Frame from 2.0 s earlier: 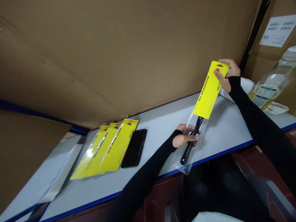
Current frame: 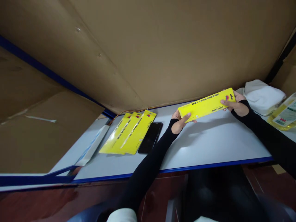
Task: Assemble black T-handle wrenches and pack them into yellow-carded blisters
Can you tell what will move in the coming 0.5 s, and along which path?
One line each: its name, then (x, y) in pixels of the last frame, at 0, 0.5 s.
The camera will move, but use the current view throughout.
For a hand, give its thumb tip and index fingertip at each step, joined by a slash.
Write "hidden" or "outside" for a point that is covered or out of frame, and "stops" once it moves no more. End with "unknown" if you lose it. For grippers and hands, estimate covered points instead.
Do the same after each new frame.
yellow backing card: (207, 105) (199, 112)
left hand: (192, 114)/(187, 105) (188, 112)/(181, 108)
right hand: (219, 104)/(224, 95) (208, 115)/(213, 111)

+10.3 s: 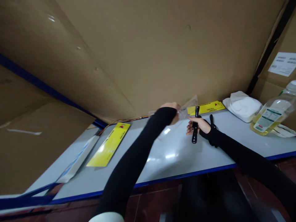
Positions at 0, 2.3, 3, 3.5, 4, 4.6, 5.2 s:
yellow backing card: (109, 144) hidden (206, 107) stops
clear plastic blister: (183, 110) (166, 112) (166, 112) hidden hidden hidden hidden
clear plastic blister: hidden (173, 155) (201, 107) (167, 112) stops
black two-handled tool: (196, 125) (201, 139) stops
black two-handled tool: hidden (178, 153) (186, 140) (190, 133) (188, 129) (185, 128) (184, 129)
left hand: (176, 115)/(177, 113) (186, 152)/(184, 149) (196, 118)/(196, 119) (165, 113)/(165, 109) (174, 115)/(174, 116) (184, 122)/(181, 128) (186, 124)/(183, 128)

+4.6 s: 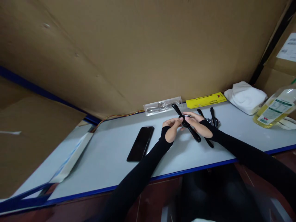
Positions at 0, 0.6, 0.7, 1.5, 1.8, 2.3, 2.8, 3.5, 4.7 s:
black two-handled tool: (185, 122) (184, 124) (185, 126) (181, 126) (181, 126) (183, 128) (184, 127) stops
left hand: (184, 117)/(181, 123) (186, 118)/(183, 123) (187, 119)/(184, 124) (183, 118)/(181, 123) (183, 117)/(181, 123) (185, 118)/(184, 124) (186, 119)/(186, 125) (185, 119)/(186, 126) (186, 119)/(188, 127)
right hand: (184, 119)/(182, 114) (188, 119)/(183, 123) (190, 118)/(185, 121) (189, 123)/(181, 119) (189, 123)/(185, 129) (187, 128)/(186, 131) (188, 126)/(183, 122) (189, 126)/(185, 127) (193, 122)/(187, 122)

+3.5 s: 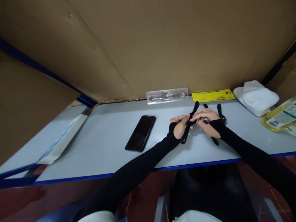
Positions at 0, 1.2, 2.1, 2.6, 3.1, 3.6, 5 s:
black two-handled tool: (191, 121) (192, 123) (190, 121) (191, 121) (191, 122) (191, 121) (196, 115)
left hand: (193, 112)/(193, 120) (194, 113)/(194, 122) (193, 113)/(192, 120) (193, 112)/(193, 121) (193, 112)/(194, 122) (193, 111)/(194, 123) (203, 120)/(199, 115)
right hand: (196, 120)/(191, 121) (200, 117)/(193, 116) (198, 120)/(191, 119) (198, 120)/(191, 120) (196, 119)/(193, 116) (197, 118)/(192, 115) (198, 107)/(197, 119)

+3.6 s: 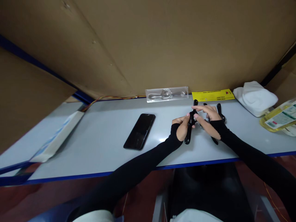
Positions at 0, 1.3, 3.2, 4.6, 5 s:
black two-handled tool: (206, 126) hidden (194, 110) (191, 117) (192, 117)
black two-handled tool: (192, 120) (196, 114) (173, 113) stops
left hand: (193, 110)/(194, 122) (204, 119)/(200, 114) unknown
right hand: (197, 117)/(192, 114) (198, 106)/(197, 119) (194, 109)/(192, 106) (198, 117)/(194, 119) (197, 118)/(194, 116)

